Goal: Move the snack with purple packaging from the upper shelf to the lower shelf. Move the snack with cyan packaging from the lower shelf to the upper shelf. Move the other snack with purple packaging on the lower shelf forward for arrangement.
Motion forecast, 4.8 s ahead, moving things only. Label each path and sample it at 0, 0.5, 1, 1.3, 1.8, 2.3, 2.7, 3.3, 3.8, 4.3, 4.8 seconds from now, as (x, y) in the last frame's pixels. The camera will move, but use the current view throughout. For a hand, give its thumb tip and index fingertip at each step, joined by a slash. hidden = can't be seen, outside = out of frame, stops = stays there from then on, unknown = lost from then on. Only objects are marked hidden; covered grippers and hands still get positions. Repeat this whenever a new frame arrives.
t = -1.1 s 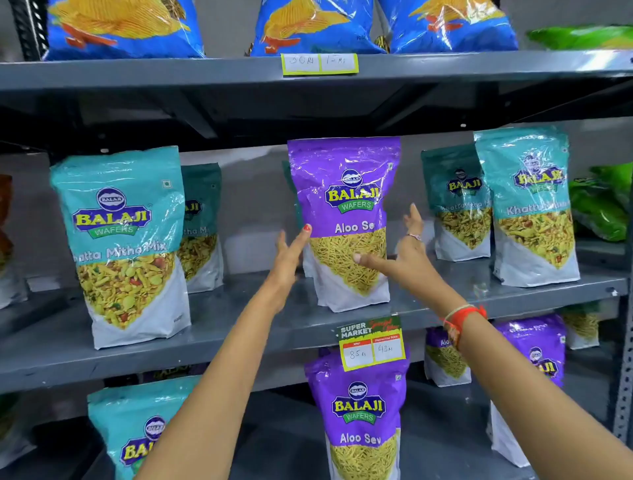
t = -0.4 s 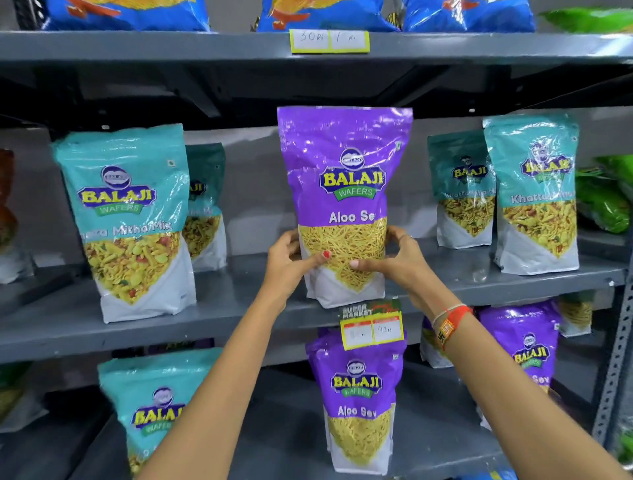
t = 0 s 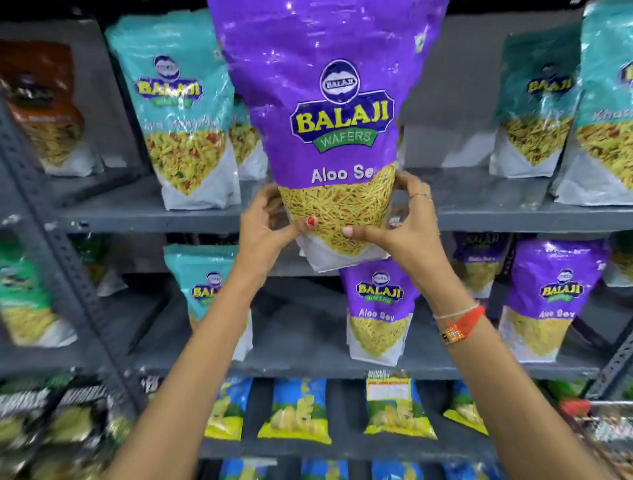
purple Balaji Aloo Sev pouch: (334, 129) (289, 277) (292, 297) (287, 292) (287, 292) (287, 292) (287, 292) (287, 292) (287, 292) (287, 292) (276, 296)
cyan Balaji Khatta Mitha pouch: (208, 297) (208, 297) (208, 297) (208, 297) (221, 292) (193, 302) (281, 218) (411, 100) (406, 112) (412, 118) (412, 118)
left hand: (320, 218)/(295, 190) (275, 337)/(260, 308) (278, 343)/(271, 317) (259, 351)/(248, 329) (208, 348)/(202, 324) (185, 356)/(175, 340) (258, 293)/(245, 265) (402, 139)/(375, 140) (389, 163)/(355, 150) (254, 301)/(232, 290) (258, 345)/(254, 325)
right hand: (342, 231)/(384, 175) (287, 335)/(317, 294) (290, 345)/(319, 316) (274, 356)/(288, 334) (222, 343)/(246, 317) (200, 353)/(228, 319) (283, 295)/(310, 258) (423, 161)/(437, 135) (417, 164)/(460, 141) (289, 333)/(310, 303) (263, 351)/(290, 320)

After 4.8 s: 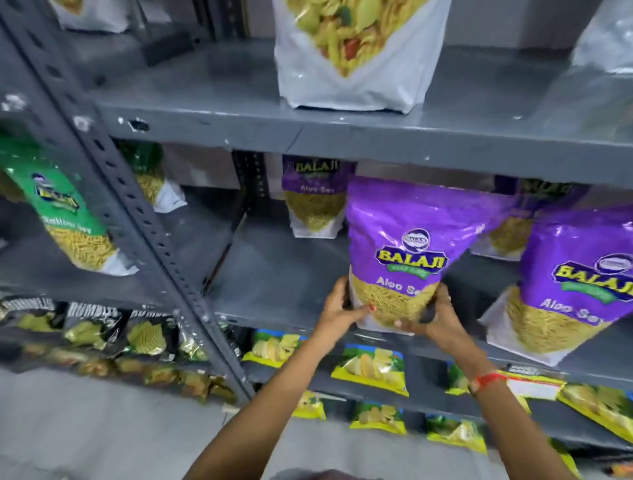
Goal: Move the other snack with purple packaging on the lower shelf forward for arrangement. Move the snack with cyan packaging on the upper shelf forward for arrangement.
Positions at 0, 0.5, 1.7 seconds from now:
purple Balaji Aloo Sev pouch: (408, 257) (306, 234) (338, 271)
left hand: (371, 314)/(361, 284) (281, 293)/(273, 267) (487, 212)/(502, 187)
right hand: (390, 332)/(417, 288) (302, 305)/(327, 269) (559, 238)/outside

